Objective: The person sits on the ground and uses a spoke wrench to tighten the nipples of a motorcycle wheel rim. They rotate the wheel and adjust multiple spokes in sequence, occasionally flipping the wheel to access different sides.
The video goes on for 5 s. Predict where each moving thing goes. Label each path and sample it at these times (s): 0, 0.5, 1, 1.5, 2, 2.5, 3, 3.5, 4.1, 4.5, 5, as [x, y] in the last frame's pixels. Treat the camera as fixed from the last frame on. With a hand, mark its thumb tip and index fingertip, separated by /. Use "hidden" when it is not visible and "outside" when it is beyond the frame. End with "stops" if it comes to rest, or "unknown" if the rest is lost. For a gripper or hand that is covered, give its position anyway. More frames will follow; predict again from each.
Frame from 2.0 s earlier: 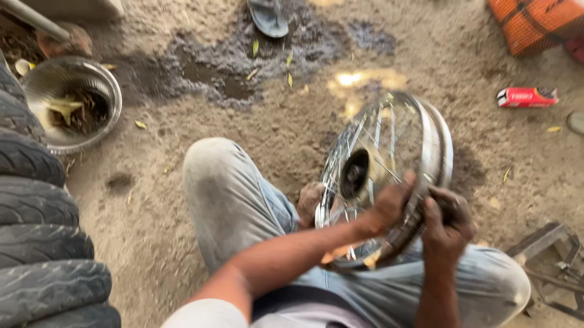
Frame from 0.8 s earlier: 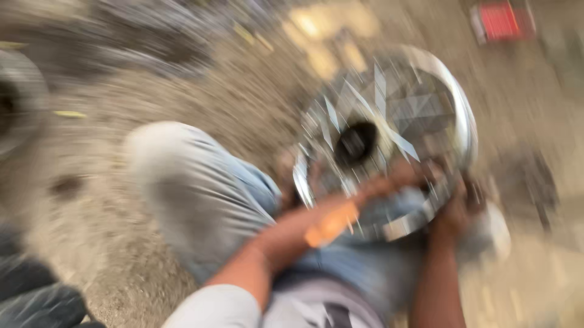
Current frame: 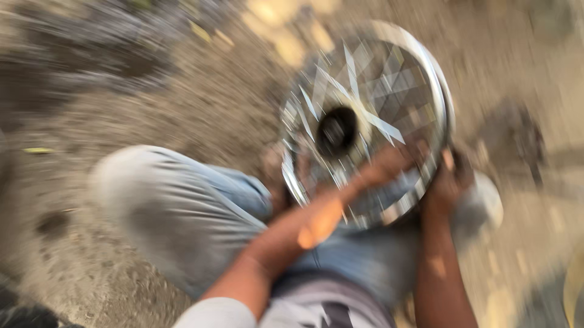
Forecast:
chrome spoked motorcycle wheel: [367, 126] [358, 137] [357, 137] [362, 128] [358, 138] [355, 141] [355, 136] [353, 135] [354, 135] [356, 133] [353, 141]
left hand: [422, 161]/[434, 152] [424, 148]/[432, 148] [423, 149]/[431, 147] [425, 150]/[429, 155] [418, 167]/[431, 150] [418, 176]/[426, 156] [419, 173]/[434, 151] [416, 174]/[433, 148] [417, 165]/[432, 144] [420, 164]/[430, 149] [417, 176]/[432, 144]
right hand: [449, 151]/[453, 146] [446, 154]/[445, 148] [445, 154]/[442, 151] [446, 154]/[448, 149] [450, 157]/[442, 152] [448, 161]/[438, 157] [444, 153]/[434, 152] stops

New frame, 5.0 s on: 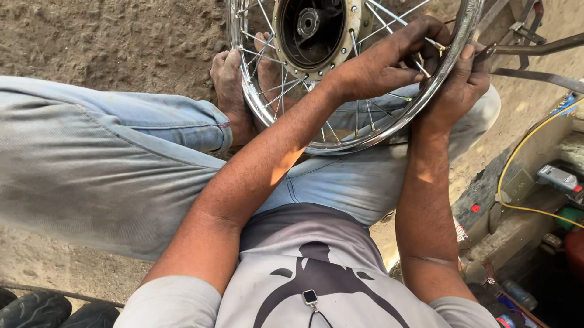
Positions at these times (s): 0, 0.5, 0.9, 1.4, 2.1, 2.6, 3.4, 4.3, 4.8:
chrome spoked motorcycle wheel: [347, 35] [350, 11] [346, 42] [290, 45] [292, 39] [290, 40] [301, 38] [290, 25] [296, 28]
small metal spoke wrench: [484, 54] [458, 67] [441, 75] [334, 63] [344, 56] [355, 45] [377, 24] hidden hidden
left hand: [425, 78]/[451, 33] [428, 67]/[444, 41] [414, 98]/[412, 35] [301, 70]/[304, 52] [311, 82]/[311, 58] [300, 84]/[295, 61] [307, 77]/[293, 43] [302, 69]/[282, 35] [305, 75]/[306, 53]
right hand: [472, 48]/[451, 47] [466, 49]/[461, 45] [423, 77]/[422, 69] [342, 79]/[338, 64] [330, 79]/[333, 76] [301, 116]/[290, 86] [366, 37]/[366, 27] [328, 77]/[323, 64] [357, 21]/[361, 6]

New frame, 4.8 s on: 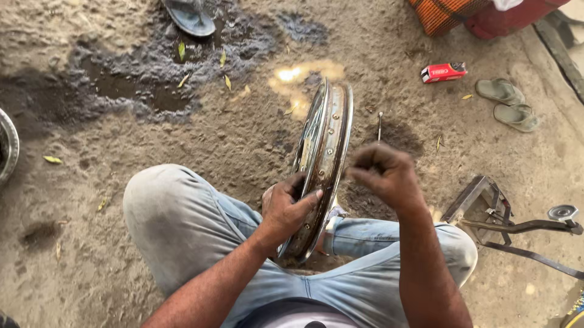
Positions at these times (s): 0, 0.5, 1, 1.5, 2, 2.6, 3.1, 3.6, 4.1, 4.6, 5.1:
chrome spoked motorcycle wheel: [319, 171] [321, 170] [320, 173] [321, 174] [324, 174] [294, 148] [298, 157] [302, 160] [286, 140] [291, 132] [290, 136]
small metal spoke wrench: hidden hidden [355, 178] [350, 182] [339, 173] [327, 162] [264, 147] [272, 171] [294, 149] [310, 134] [314, 114]
left hand: [321, 192]/[323, 184] [322, 192]/[325, 180] [322, 194]/[325, 189] [321, 193]/[323, 185] [329, 209]/[325, 203] [253, 135]/[248, 142] [253, 131]/[255, 142] [252, 129]/[259, 135] [276, 131]/[267, 122] [281, 146]/[285, 144] [282, 145]/[298, 142]
right hand: [353, 175]/[355, 168] [359, 181]/[358, 172] [353, 186]/[353, 174] [348, 191]/[352, 187] [339, 206]/[336, 202] [317, 165]/[314, 161] [263, 156]/[263, 148] [274, 173]/[274, 164] [280, 159]/[270, 142] [297, 139]/[299, 128] [300, 119]/[297, 113]

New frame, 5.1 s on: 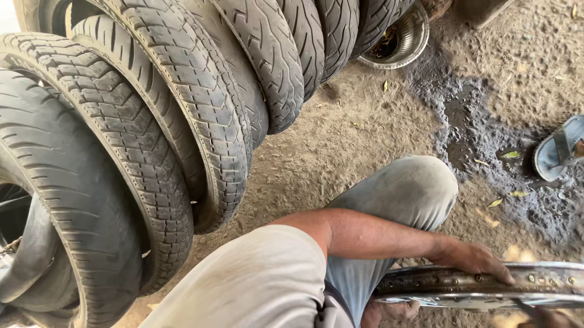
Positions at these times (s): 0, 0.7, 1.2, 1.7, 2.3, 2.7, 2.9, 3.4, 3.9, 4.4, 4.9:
chrome spoked motorcycle wheel: [502, 286] [502, 292] [506, 300] [492, 274] [486, 284] [486, 288] [519, 315] outside outside [505, 318] outside
small metal spoke wrench: [527, 310] [534, 317] [504, 300] [478, 286] [480, 285] [473, 286] [473, 318] outside outside [489, 327] outside
left hand: [525, 287]/[521, 302] [521, 298]/[513, 310] [517, 302]/[518, 313] [452, 218]/[459, 219] [476, 209]/[469, 218] [436, 232]/[456, 224] [468, 272]/[448, 266] outside [522, 315]/[513, 309] [504, 276]/[495, 276] [497, 289]/[495, 284]
right hand: [514, 292]/[516, 287] [511, 308]/[521, 307] [549, 327]/outside [470, 294]/[481, 289] [478, 295]/[482, 283] [463, 292]/[478, 286] [473, 312]/[477, 308] outside [507, 319]/outside [482, 317]/[490, 320] outside

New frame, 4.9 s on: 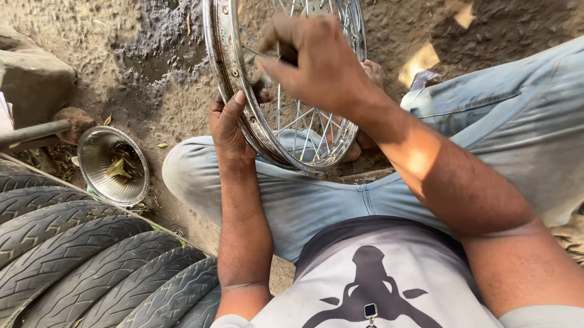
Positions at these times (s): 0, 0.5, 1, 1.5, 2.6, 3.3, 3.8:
chrome spoked motorcycle wheel: [287, 64] [287, 63] [288, 64] [289, 64] [290, 79] [291, 84] [306, 92]
small metal spoke wrench: [283, 55] [276, 69] [277, 62] [273, 58] [286, 84] [264, 137] [299, 115]
left hand: [242, 94]/[247, 80] [241, 95]/[251, 81] [242, 95]/[250, 81] [243, 95]/[250, 78] [208, 90]/[230, 80] [213, 87]/[237, 75] [273, 94]/[282, 63]
right hand: [267, 64]/[273, 66] [282, 82]/[294, 71] [279, 75]/[292, 68] [277, 77]/[290, 65] [299, 100]/[297, 84] [270, 132]/[270, 127] [289, 115]/[291, 106]

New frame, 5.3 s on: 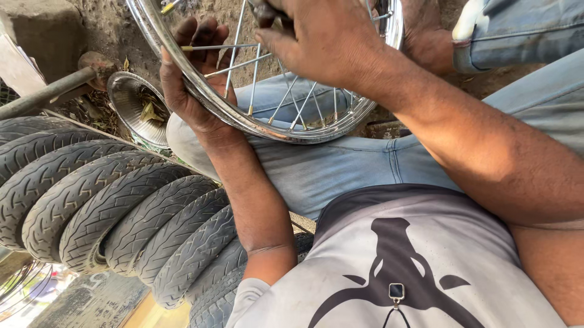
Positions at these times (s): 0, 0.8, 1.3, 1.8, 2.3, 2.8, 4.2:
chrome spoked motorcycle wheel: [269, 26] [293, 36] [271, 23] [271, 21] [279, 14] [274, 23] [259, 41]
small metal spoke wrench: [266, 15] [294, 84] [244, 86] [266, 44] [238, 84] hidden outside
left hand: [162, 59]/[188, 22] [232, 58]/outside [187, 59]/[215, 14] [185, 62]/[201, 4] [178, 58]/outside [202, 73]/[213, 38] [230, 53]/[242, 28]
right hand: [268, 38]/[271, 14] [282, 83]/[271, 69] [242, 78]/[243, 65] [252, 50]/[239, 30] [239, 69]/[232, 58] [306, 26]/[287, 8] [278, 15]/[297, 3]

